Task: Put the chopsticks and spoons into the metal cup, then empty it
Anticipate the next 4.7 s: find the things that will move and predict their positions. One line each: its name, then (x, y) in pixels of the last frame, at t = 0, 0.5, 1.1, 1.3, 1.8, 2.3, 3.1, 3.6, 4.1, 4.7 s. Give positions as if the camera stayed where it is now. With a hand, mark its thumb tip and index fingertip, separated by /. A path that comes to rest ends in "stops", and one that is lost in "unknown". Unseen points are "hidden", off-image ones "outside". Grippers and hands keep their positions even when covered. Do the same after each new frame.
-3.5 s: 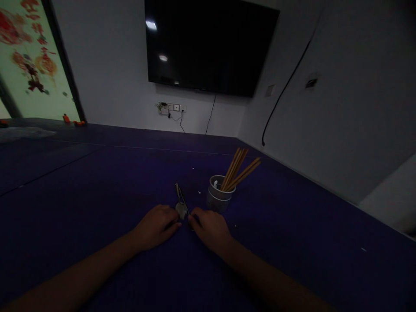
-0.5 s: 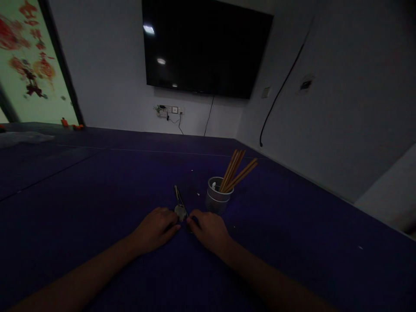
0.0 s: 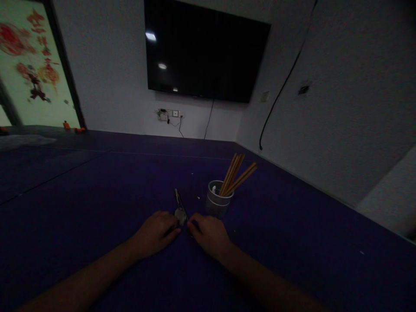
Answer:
metal spoon: (183, 208) (183, 213) (186, 217) (186, 217) (186, 215) (188, 213) (167, 211) (196, 251) (242, 190) (236, 185)
metal spoon: (179, 208) (177, 208) (176, 208) (174, 208) (169, 209) stops
left hand: (180, 230)/(174, 234) (178, 230)/(174, 232) (179, 227)/(185, 217) (179, 226)/(185, 219) (178, 225)/(181, 221) (179, 225)/(180, 221) (175, 221)/(179, 216) (177, 234)/(189, 227) (182, 226)/(179, 210) (179, 226)/(183, 217)
right hand: (189, 223)/(191, 225) (191, 222)/(192, 227) (183, 234)/(193, 233) (186, 231)/(193, 233) (189, 229)/(192, 230) (191, 222)/(193, 229) (183, 233)/(178, 221) (187, 247)/(178, 236) (244, 188)/(234, 191) (234, 183)/(233, 193)

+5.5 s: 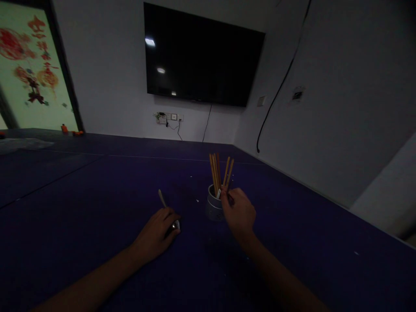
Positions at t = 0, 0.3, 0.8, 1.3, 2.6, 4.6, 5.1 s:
metal cup: (216, 204) (216, 204) (216, 204) (216, 204) (216, 204) (135, 185) (137, 186)
bunch of wooden chopsticks: (220, 174) (220, 174) (220, 174) (220, 174) (220, 174) (129, 165) (132, 166)
metal spoon: (168, 210) (168, 201) (178, 221) (227, 215) hidden hidden hidden
white spoon: (218, 194) (218, 194) (218, 194) (218, 194) (218, 194) (137, 180) (140, 179)
left hand: (178, 230)/(183, 221) (178, 231)/(185, 224) (185, 243)/(190, 241) (181, 244)/(196, 243) (177, 226)/(184, 227) (148, 198)/(132, 186) (148, 200)/(133, 186)
right hand: (224, 191)/(222, 195) (225, 191)/(228, 182) (192, 241)/(191, 218) (231, 217)/(218, 218) (238, 193)/(241, 183) (178, 220)/(186, 203) (188, 210)/(194, 228)

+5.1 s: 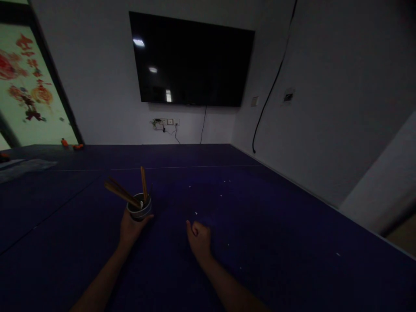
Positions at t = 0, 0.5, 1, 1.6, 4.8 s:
bunch of wooden chopsticks: (133, 191) (138, 187) (140, 186) (140, 186) (138, 179)
white spoon: (142, 205) (144, 202) (145, 201) (145, 201) (148, 199)
left hand: (151, 214)/(136, 202) (151, 216)/(138, 202) (153, 216)/(133, 198) (150, 223)/(143, 228) (146, 181)/(144, 181)
right hand: (188, 222)/(195, 238) (187, 223)/(194, 240) (193, 220)/(202, 235) (218, 214)/(204, 233) (175, 230)/(182, 238)

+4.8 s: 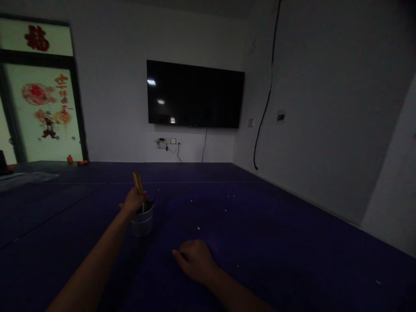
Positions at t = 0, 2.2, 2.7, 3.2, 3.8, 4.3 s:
bunch of wooden chopsticks: (138, 186) hidden hidden hidden (82, 251) (82, 251)

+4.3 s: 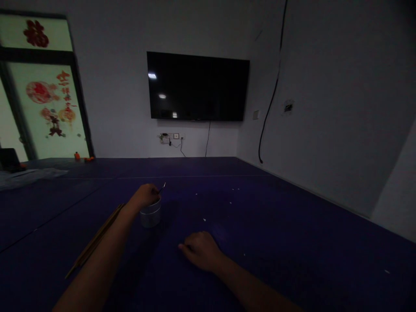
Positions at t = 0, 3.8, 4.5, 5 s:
metal spoon: (163, 186) (123, 228) stops
left hand: (158, 197)/(157, 197) (131, 216)/(129, 216) unknown

